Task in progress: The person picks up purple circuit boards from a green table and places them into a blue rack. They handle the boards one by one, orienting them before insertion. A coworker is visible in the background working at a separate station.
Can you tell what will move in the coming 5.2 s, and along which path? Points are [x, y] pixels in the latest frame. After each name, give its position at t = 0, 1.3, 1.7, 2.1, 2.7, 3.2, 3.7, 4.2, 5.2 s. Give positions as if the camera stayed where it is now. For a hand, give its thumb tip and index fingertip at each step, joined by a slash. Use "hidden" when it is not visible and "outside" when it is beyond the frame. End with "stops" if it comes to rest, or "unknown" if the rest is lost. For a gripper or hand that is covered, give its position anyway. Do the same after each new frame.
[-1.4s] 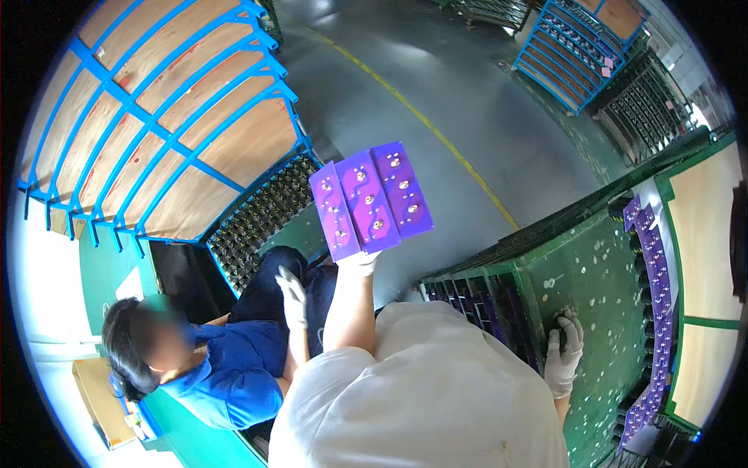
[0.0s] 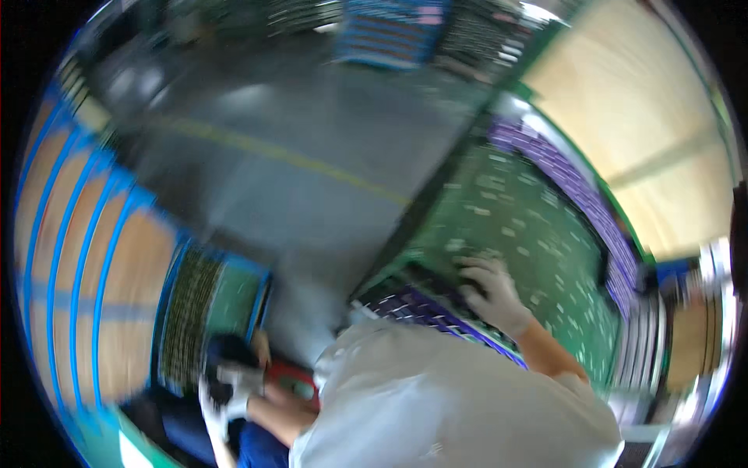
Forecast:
bunch of four purple circuit boards: [621, 284] [621, 284] [621, 287] [636, 296] [622, 261] [615, 268] [616, 267] [615, 268] [606, 269]
left hand: [217, 362]/[205, 362] [578, 292]/[577, 269] [591, 288]/[597, 270] [609, 304]/[621, 294] [585, 242]/[592, 235] [578, 259]/[584, 245] [573, 254]/[587, 249] [566, 258]/[573, 250] [546, 250]/[558, 246]
right hand: [467, 291]/[463, 274] [594, 304]/[606, 301] [602, 290]/[611, 292] [607, 303]/[617, 302] [590, 275]/[605, 270] [584, 284]/[600, 274] [587, 280]/[603, 273] [584, 282]/[607, 275] [576, 285]/[600, 274]

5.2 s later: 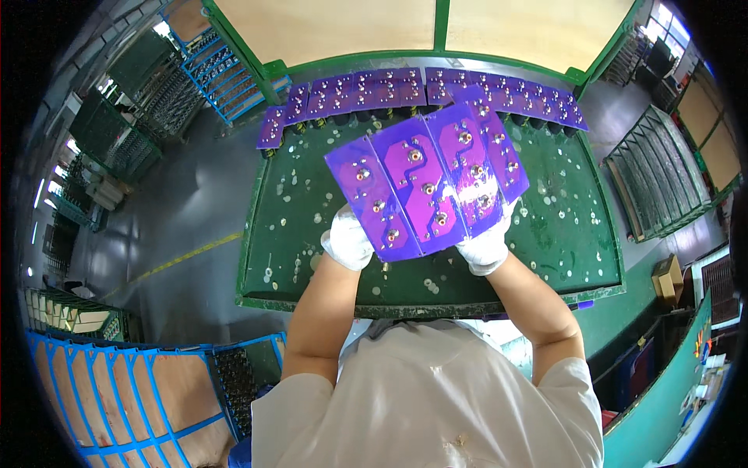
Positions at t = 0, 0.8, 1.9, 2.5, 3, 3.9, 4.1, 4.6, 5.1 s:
bunch of four purple circuit boards: [429, 178] [430, 176] [442, 175] [447, 176] [427, 172] [329, 232] [262, 258] [167, 352] [212, 404]
left hand: [361, 208]/[379, 189] [350, 194]/[377, 174] [387, 205]/[412, 183] [381, 212]/[403, 190] [332, 209]/[365, 168] [277, 274]/[285, 246] [246, 304]/[247, 267] [191, 380]/[185, 363] [226, 416]/[220, 403]
right hand: [442, 211]/[483, 166] [471, 200]/[473, 155] [456, 213]/[504, 170] [458, 223]/[494, 182] [445, 229]/[455, 173] [406, 218]/[358, 187] [306, 251]/[272, 208] [197, 351]/[168, 334] [229, 395]/[215, 381]

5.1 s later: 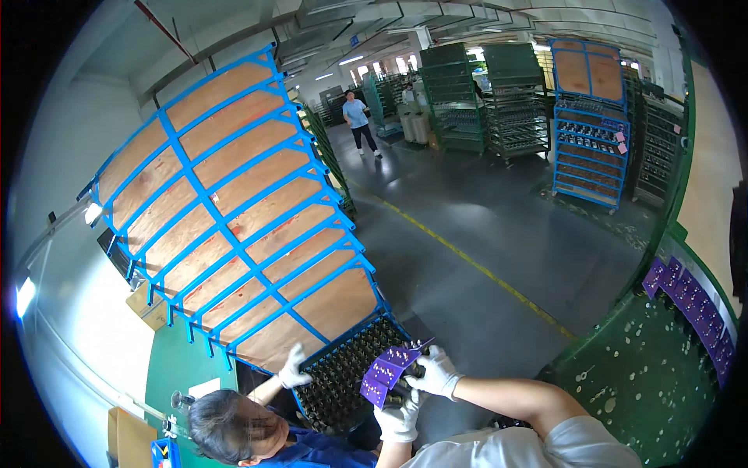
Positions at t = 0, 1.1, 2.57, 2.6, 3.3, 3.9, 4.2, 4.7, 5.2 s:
bunch of three purple circuit boards: [666, 276] [666, 276] [666, 276] [666, 276] [666, 276] [666, 276] [662, 290] [655, 334] [654, 331]
pair of purple circuit boards: [691, 295] [691, 295] [691, 295] [691, 295] [691, 295] [691, 295] [691, 295] [692, 332] [682, 341]
pair of purple circuit boards: [707, 317] [707, 317] [707, 317] [707, 317] [707, 317] [707, 317] [707, 317] [711, 328] [706, 333]
left hand: [387, 388]/[396, 377] [414, 370]/[425, 365] [633, 301]/[622, 277] [635, 301]/[623, 273] [526, 128]/[494, 115] [641, 308]/[633, 287] [636, 306]/[635, 287] [622, 361]/[630, 332] [623, 352]/[631, 328]
right hand: [408, 381]/[413, 360] [407, 380]/[409, 373] outside/[650, 461] outside/[651, 459] [640, 368]/[651, 346] [673, 263]/[682, 267] [662, 268]/[671, 282] [650, 301]/[657, 301] [648, 383]/[663, 373]

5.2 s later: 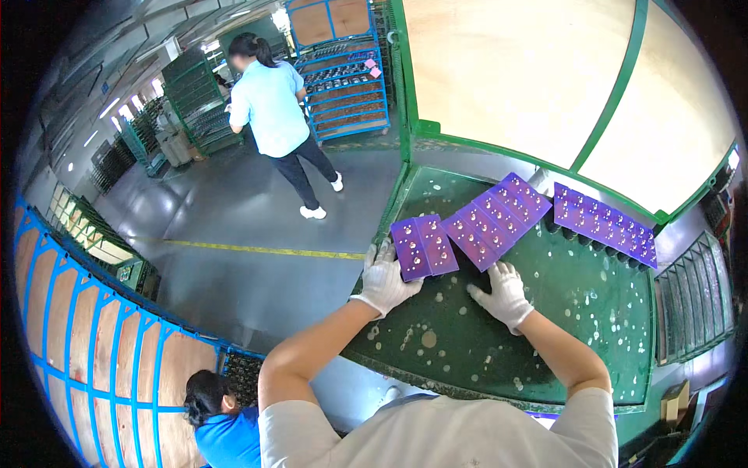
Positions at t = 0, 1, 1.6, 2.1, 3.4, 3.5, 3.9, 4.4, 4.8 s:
bunch of three purple circuit boards: [435, 245] [458, 278] [542, 356] [545, 406] [532, 415] [532, 416] [519, 425] [518, 429] [497, 432]
pair of purple circuit boards: [490, 226] [313, 188] [488, 223] stops
left hand: [419, 275]/[413, 248] [441, 308]/[442, 288] [509, 397]/[470, 314] [457, 397]/[463, 349] [491, 393]/[485, 366] [491, 392]/[480, 367] [478, 415]/[464, 376] [454, 409]/[453, 375] [431, 402]/[433, 374]
right hand: [473, 284]/[488, 264] [475, 300]/[480, 273] [506, 354]/[509, 324] [505, 377]/[502, 348] [520, 371]/[518, 333] [516, 370]/[520, 338] [487, 396]/[496, 353] [489, 407]/[481, 370] [477, 416]/[486, 370]

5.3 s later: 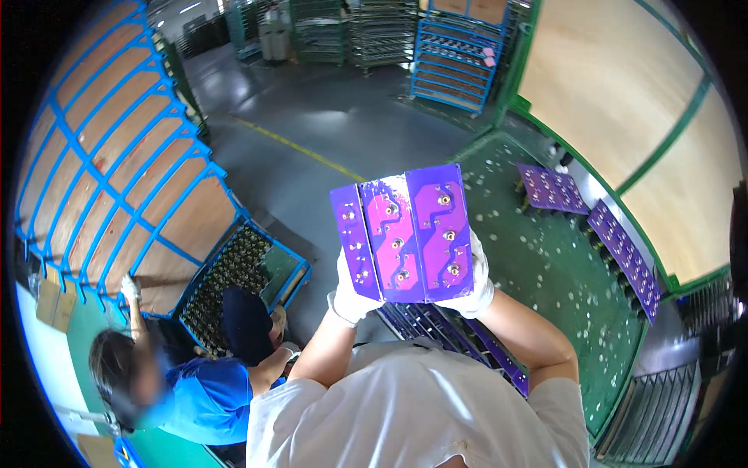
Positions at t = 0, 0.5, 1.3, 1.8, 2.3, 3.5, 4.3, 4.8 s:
bunch of three purple circuit boards: [400, 238] [279, 224] [243, 283] [237, 290] hidden hidden hidden hidden
pair of purple circuit boards: [566, 194] [566, 194] [566, 194] [566, 194] [566, 194] [566, 194] [553, 232] [555, 230]
left hand: [354, 238]/[382, 219] [273, 250]/[272, 221] [260, 303]/[260, 298] [247, 306]/[251, 301] [273, 220]/[276, 208] [521, 213]/[504, 188] [496, 204]/[496, 201] [518, 213]/[526, 210]
right hand: [418, 278]/[419, 242] [304, 244]/[292, 210] [247, 282]/[246, 269] [244, 290]/[247, 279] [285, 240]/[286, 233] [524, 215]/[543, 205] [503, 239]/[509, 236] [507, 260]/[529, 243]

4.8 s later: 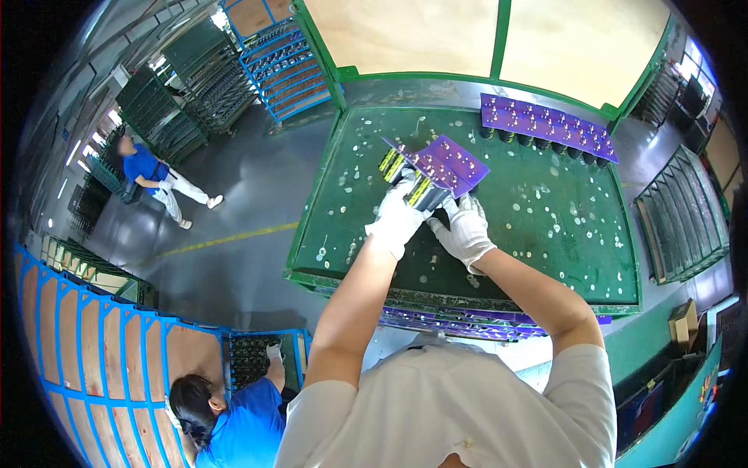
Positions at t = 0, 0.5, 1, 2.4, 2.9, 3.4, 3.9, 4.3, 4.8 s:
pair of purple circuit boards: [455, 165] [451, 167] [450, 170] [474, 153] [477, 146] [476, 149] [468, 150] [447, 148] [413, 157]
left hand: [408, 177]/[416, 168] [402, 180]/[415, 169] [406, 183]/[413, 172] [217, 317]/[216, 287] [210, 320]/[209, 287] [211, 328]/[210, 291] [197, 343]/[198, 303] [192, 365]/[189, 330] [205, 381]/[200, 358]
right hand: [433, 222]/[442, 191] [443, 220]/[445, 188] [445, 218]/[441, 189] [481, 185]/[497, 167] [477, 172]/[485, 152] [473, 169]/[482, 150] [474, 163]/[475, 151] [452, 152]/[452, 142] [408, 174]/[411, 144]

